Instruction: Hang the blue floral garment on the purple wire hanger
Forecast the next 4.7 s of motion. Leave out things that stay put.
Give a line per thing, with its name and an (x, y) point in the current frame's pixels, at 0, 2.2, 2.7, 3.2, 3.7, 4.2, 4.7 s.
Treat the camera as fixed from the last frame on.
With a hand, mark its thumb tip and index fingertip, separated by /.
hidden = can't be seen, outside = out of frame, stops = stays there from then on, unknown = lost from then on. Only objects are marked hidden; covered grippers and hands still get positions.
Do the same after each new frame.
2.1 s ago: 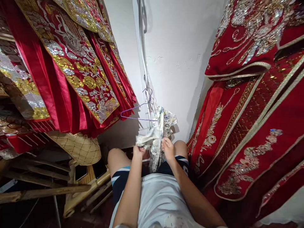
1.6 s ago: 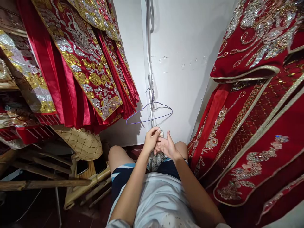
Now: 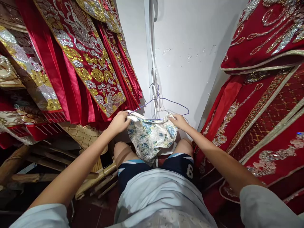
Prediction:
blue floral garment: (151, 136) (164, 130) (149, 120) (150, 128) (149, 126) (152, 122) (157, 127)
purple wire hanger: (157, 106) hidden hidden (157, 96) stops
right hand: (168, 119)/(168, 121) (178, 149)/(173, 126) (154, 140)/(149, 133) (156, 142)/(157, 143) (161, 139)/(160, 141) (155, 135)/(153, 137) (155, 97)/(155, 99)

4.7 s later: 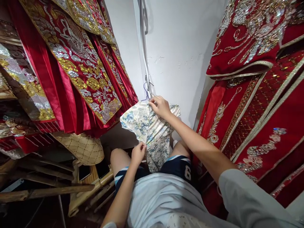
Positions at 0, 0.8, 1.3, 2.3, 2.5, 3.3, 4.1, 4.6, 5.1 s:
blue floral garment: (153, 131) (150, 136) (152, 133) (167, 139) (167, 131) (158, 131) (156, 133) (153, 133) (120, 160)
purple wire hanger: (148, 98) (148, 98) (148, 98) (148, 98) (148, 98) (149, 104) (151, 104) (132, 102) (119, 124)
left hand: (145, 147)/(144, 149) (137, 100)/(138, 102) (127, 124)/(131, 125) (155, 147)/(151, 149) (152, 136)/(148, 140) (129, 116)/(129, 116) (133, 113)/(135, 109) (127, 105)/(127, 107) (149, 100)/(151, 102)
right hand: (150, 102)/(150, 104) (149, 119)/(149, 122) (147, 140)/(150, 141) (181, 113)/(186, 115) (177, 100)/(181, 103) (165, 103)/(168, 101) (171, 106)/(175, 106) (159, 100)/(156, 109) (154, 124)/(152, 106)

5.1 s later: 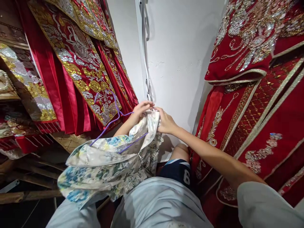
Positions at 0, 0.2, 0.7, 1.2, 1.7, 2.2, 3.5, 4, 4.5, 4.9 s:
blue floral garment: (119, 162) (122, 159) (142, 144) (148, 137) (148, 140) (146, 136) (151, 139) (156, 138) (160, 155) (156, 149)
purple wire hanger: (120, 127) (125, 128) (147, 116) (148, 112) (151, 112) stops
left hand: (149, 104)/(151, 106) (156, 114)/(154, 115) (148, 111)/(147, 108) (134, 134)/(135, 132) (143, 141)/(139, 139) (142, 146)/(133, 143) (146, 109)/(147, 111) unknown
right hand: (153, 127)/(152, 110) (160, 128)/(160, 118) (176, 122)/(178, 118) (168, 122)/(168, 111) (156, 132)/(153, 129) (153, 146)/(155, 152) (151, 118)/(153, 122) (162, 137)/(163, 141) unknown

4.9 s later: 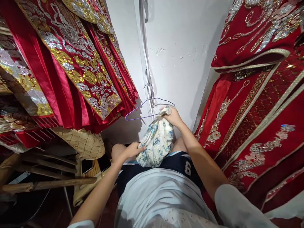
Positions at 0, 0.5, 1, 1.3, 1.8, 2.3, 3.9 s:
blue floral garment: (157, 141) (147, 136) (146, 138) (152, 136) (159, 124) (155, 129) (155, 129)
purple wire hanger: (150, 108) (155, 106) (155, 107) (158, 105) (152, 98) (153, 99) (155, 97)
left hand: (147, 148)/(142, 151) (128, 124)/(127, 127) (128, 121)/(125, 121) (135, 106)/(138, 105) (136, 101)/(131, 105) (137, 104)/(132, 107) (140, 101)/(143, 100)
right hand: (161, 117)/(159, 113) (165, 119)/(164, 118) (161, 123)/(160, 123) (166, 120)/(164, 111) (176, 102)/(174, 101) (183, 102)/(178, 106) (185, 105)/(183, 107)

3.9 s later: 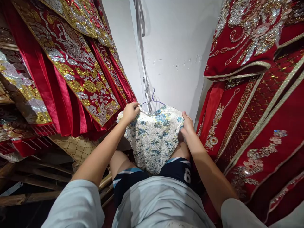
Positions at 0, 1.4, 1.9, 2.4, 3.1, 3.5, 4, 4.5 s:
blue floral garment: (153, 136) (146, 133) (145, 138) (145, 135) (148, 136) (144, 138) (148, 140) (144, 137)
purple wire hanger: (152, 104) hidden (145, 112) stops
right hand: (182, 111)/(180, 113) (160, 146)/(153, 151) (152, 154)/(156, 154) (157, 153)/(157, 152) (151, 152)/(153, 154) (147, 116)/(150, 117) (146, 116)/(150, 118) (150, 140)/(152, 143)

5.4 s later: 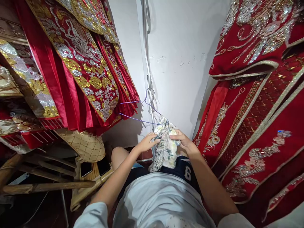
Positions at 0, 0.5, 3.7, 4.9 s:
blue floral garment: (165, 147) (163, 157) (150, 131) (148, 131)
purple wire hanger: (143, 111) (143, 111) (158, 103) (150, 109)
right hand: (169, 138)/(166, 134) (164, 145)/(162, 147) (170, 118)/(174, 107) (160, 143)/(159, 145)

